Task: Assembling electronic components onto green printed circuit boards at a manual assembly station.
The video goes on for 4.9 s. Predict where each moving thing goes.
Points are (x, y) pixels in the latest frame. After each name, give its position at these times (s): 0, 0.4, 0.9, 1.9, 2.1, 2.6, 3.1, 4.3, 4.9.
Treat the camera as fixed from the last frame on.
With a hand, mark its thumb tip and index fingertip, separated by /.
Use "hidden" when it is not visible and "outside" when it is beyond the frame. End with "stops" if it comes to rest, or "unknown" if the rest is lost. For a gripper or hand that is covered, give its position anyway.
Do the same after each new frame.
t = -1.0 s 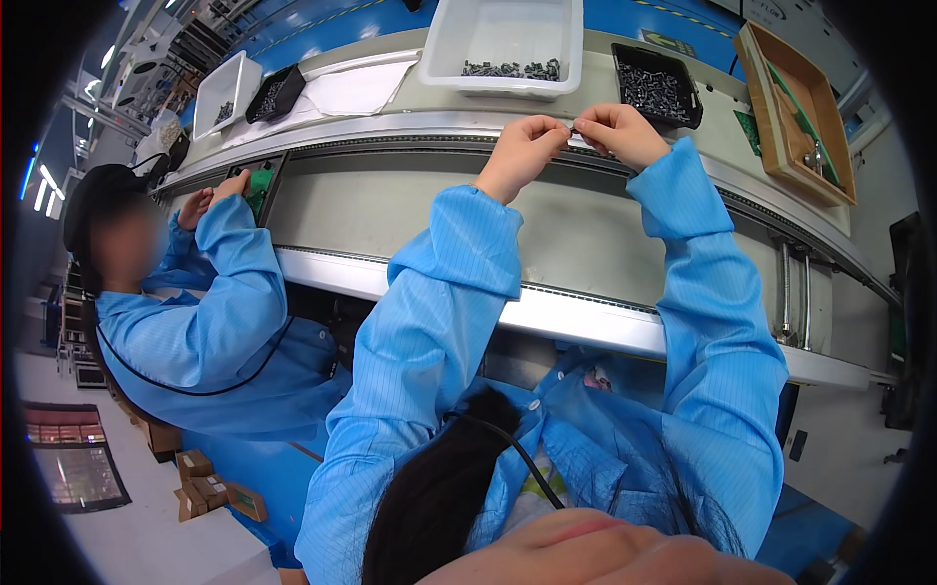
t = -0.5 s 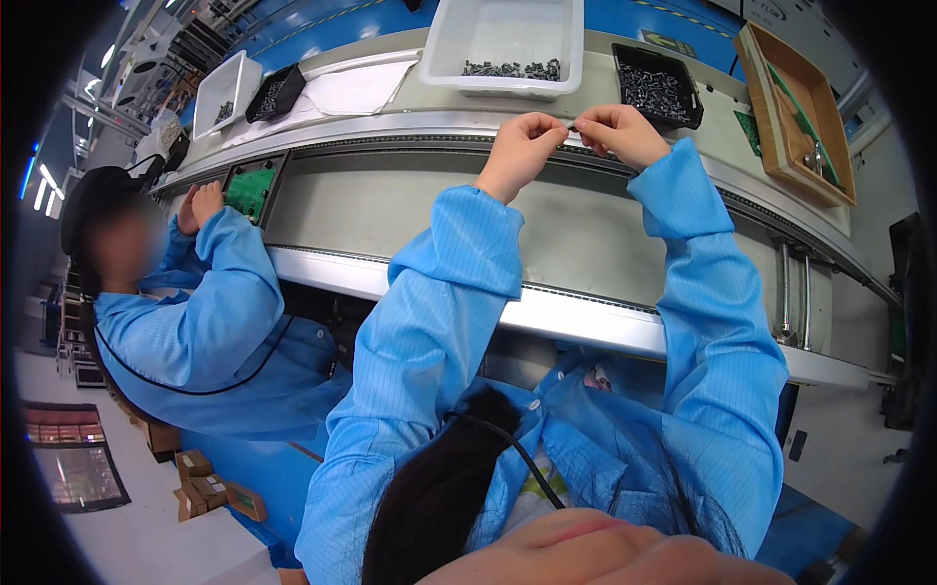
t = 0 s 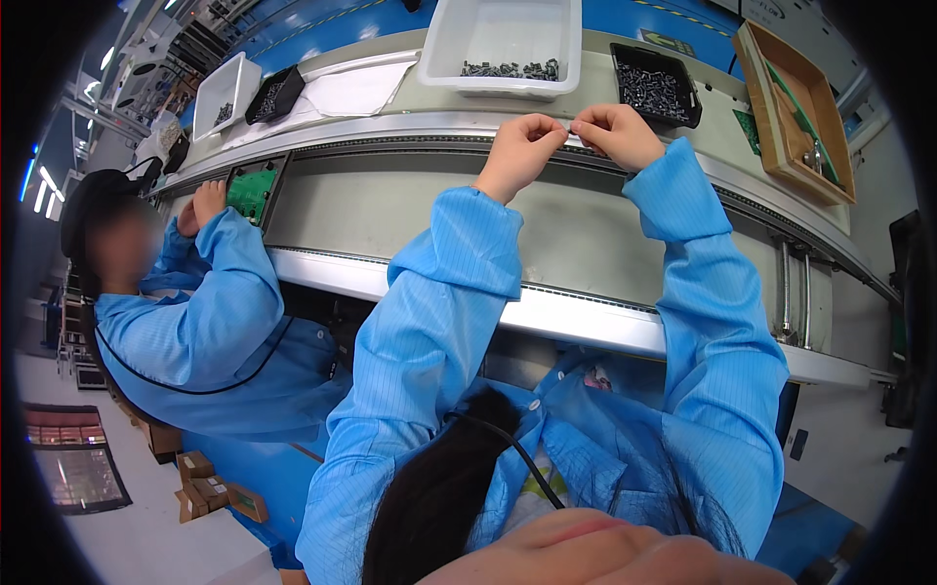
handful of small black components: hidden hidden hidden hidden hidden hidden (542, 38) hidden (547, 144)
left hand: (563, 135)/(566, 139) (567, 135)/(570, 143) (564, 125)/(568, 131) (568, 124)/(572, 131) (567, 131)/(570, 137) (571, 131)/(574, 134) (540, 110)/(559, 115) (543, 120)/(569, 121) (547, 118)/(560, 123)
right hand: (576, 128)/(574, 134) (581, 120)/(575, 128) (644, 68)/(639, 58) (616, 51)/(608, 42) (531, 57)/(520, 48) (534, 81)/(528, 79) (548, 46)/(540, 41) (555, 142)/(546, 137) (574, 119)/(565, 113)

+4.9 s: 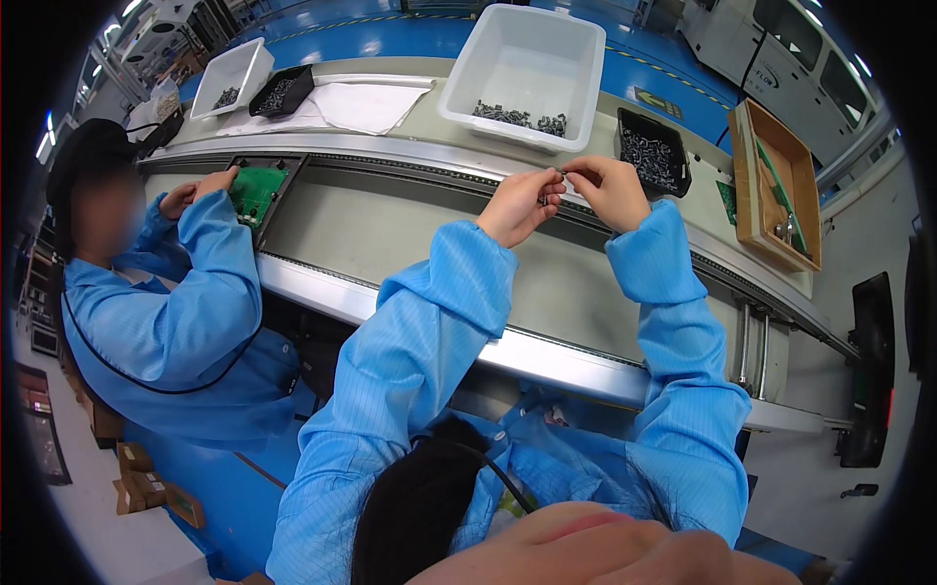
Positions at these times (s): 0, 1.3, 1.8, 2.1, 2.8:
small black electronic component: (562, 173) (565, 180) (569, 177) (570, 178) (601, 192)
right hand: (576, 179)/(568, 171) (574, 177)/(568, 178) (572, 173)/(572, 192) (572, 171)/(570, 189) (608, 187)/(602, 207)

